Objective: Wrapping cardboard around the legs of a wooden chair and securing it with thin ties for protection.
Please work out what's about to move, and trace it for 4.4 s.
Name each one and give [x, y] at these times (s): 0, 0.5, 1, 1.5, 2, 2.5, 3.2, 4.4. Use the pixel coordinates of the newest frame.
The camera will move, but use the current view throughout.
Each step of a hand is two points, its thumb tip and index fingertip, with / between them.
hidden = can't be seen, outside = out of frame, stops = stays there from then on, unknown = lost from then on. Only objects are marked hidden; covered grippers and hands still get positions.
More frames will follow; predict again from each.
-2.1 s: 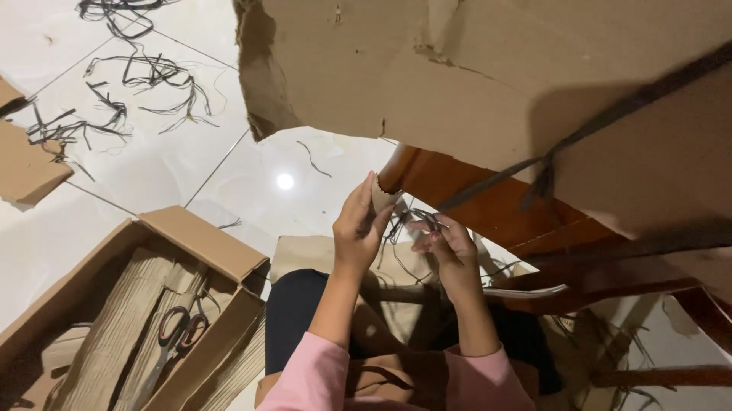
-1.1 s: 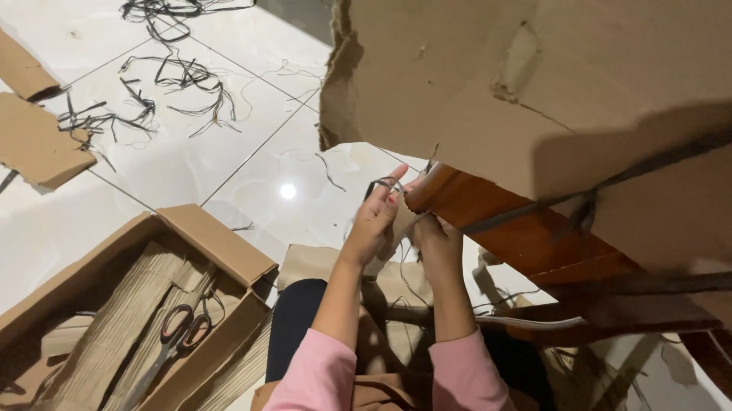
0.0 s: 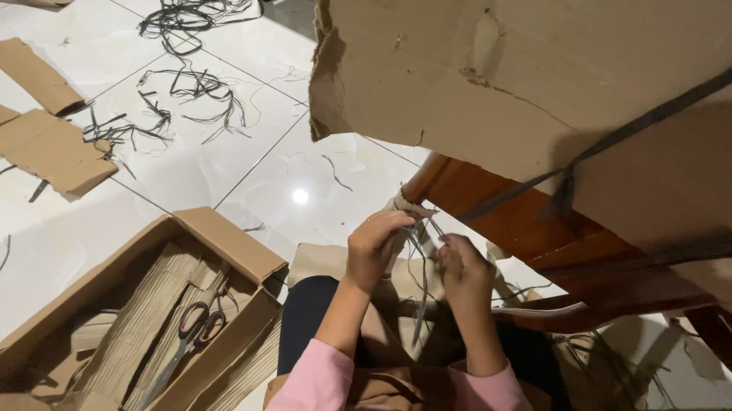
thin black plastic tie: [416, 237] [419, 235] [447, 231] [448, 231] [449, 224] [429, 241] [438, 225] [429, 219]
corrugated cardboard sleeve: [405, 207] [410, 200] [420, 205] [419, 200] [420, 195] [425, 201] [427, 197] [415, 201]
left hand: [402, 219]/[416, 218] [414, 212]/[423, 215] [426, 229]/[427, 229] [434, 221]/[434, 224] [431, 227]/[424, 233] [426, 234]/[442, 230] [436, 229]/[439, 236] [427, 221]/[422, 215]
right hand: [448, 247]/[433, 237] [431, 247]/[414, 241] [470, 250]/[451, 257] [465, 255]/[451, 263] [477, 254]/[460, 265] [425, 271]/[416, 263] [459, 215]/[456, 212] [441, 228]/[441, 217]

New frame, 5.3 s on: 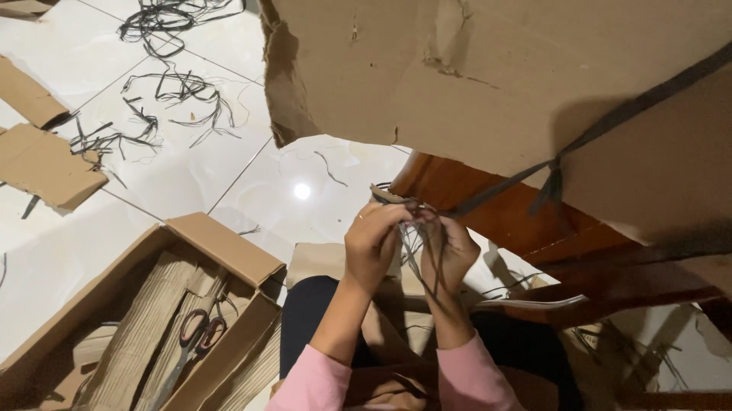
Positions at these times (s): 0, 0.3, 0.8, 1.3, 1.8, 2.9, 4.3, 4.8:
thin black plastic tie: [413, 218] [410, 232] [417, 231] [431, 212] [409, 221] [383, 204] [381, 218] [383, 211]
corrugated cardboard sleeve: [391, 198] [398, 199] [400, 197] [397, 193] [393, 197] [377, 207] [386, 197] [393, 195]
left hand: [400, 212]/[414, 220] [400, 209]/[413, 217] [408, 226]/[409, 222] [415, 210]/[416, 211] [405, 209]/[412, 212] [385, 223]/[390, 221] [372, 221]/[387, 237] [380, 228]/[385, 233]
right hand: [423, 216]/[424, 215] [421, 250]/[415, 257] [426, 270]/[421, 265] [471, 254]/[460, 247] [395, 225]/[404, 212] [386, 188]/[415, 181] [394, 200]/[403, 210] [391, 201]/[413, 221]

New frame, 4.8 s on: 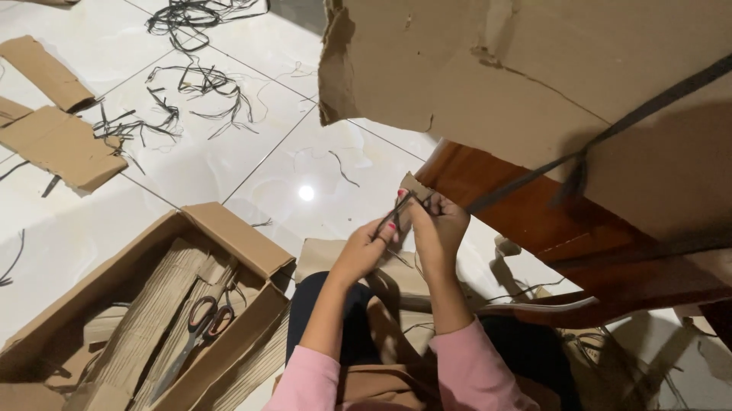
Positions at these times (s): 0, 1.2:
thin black plastic tie: [398, 209] [389, 223]
left hand: [394, 226]/[397, 232] [393, 235]/[387, 246]

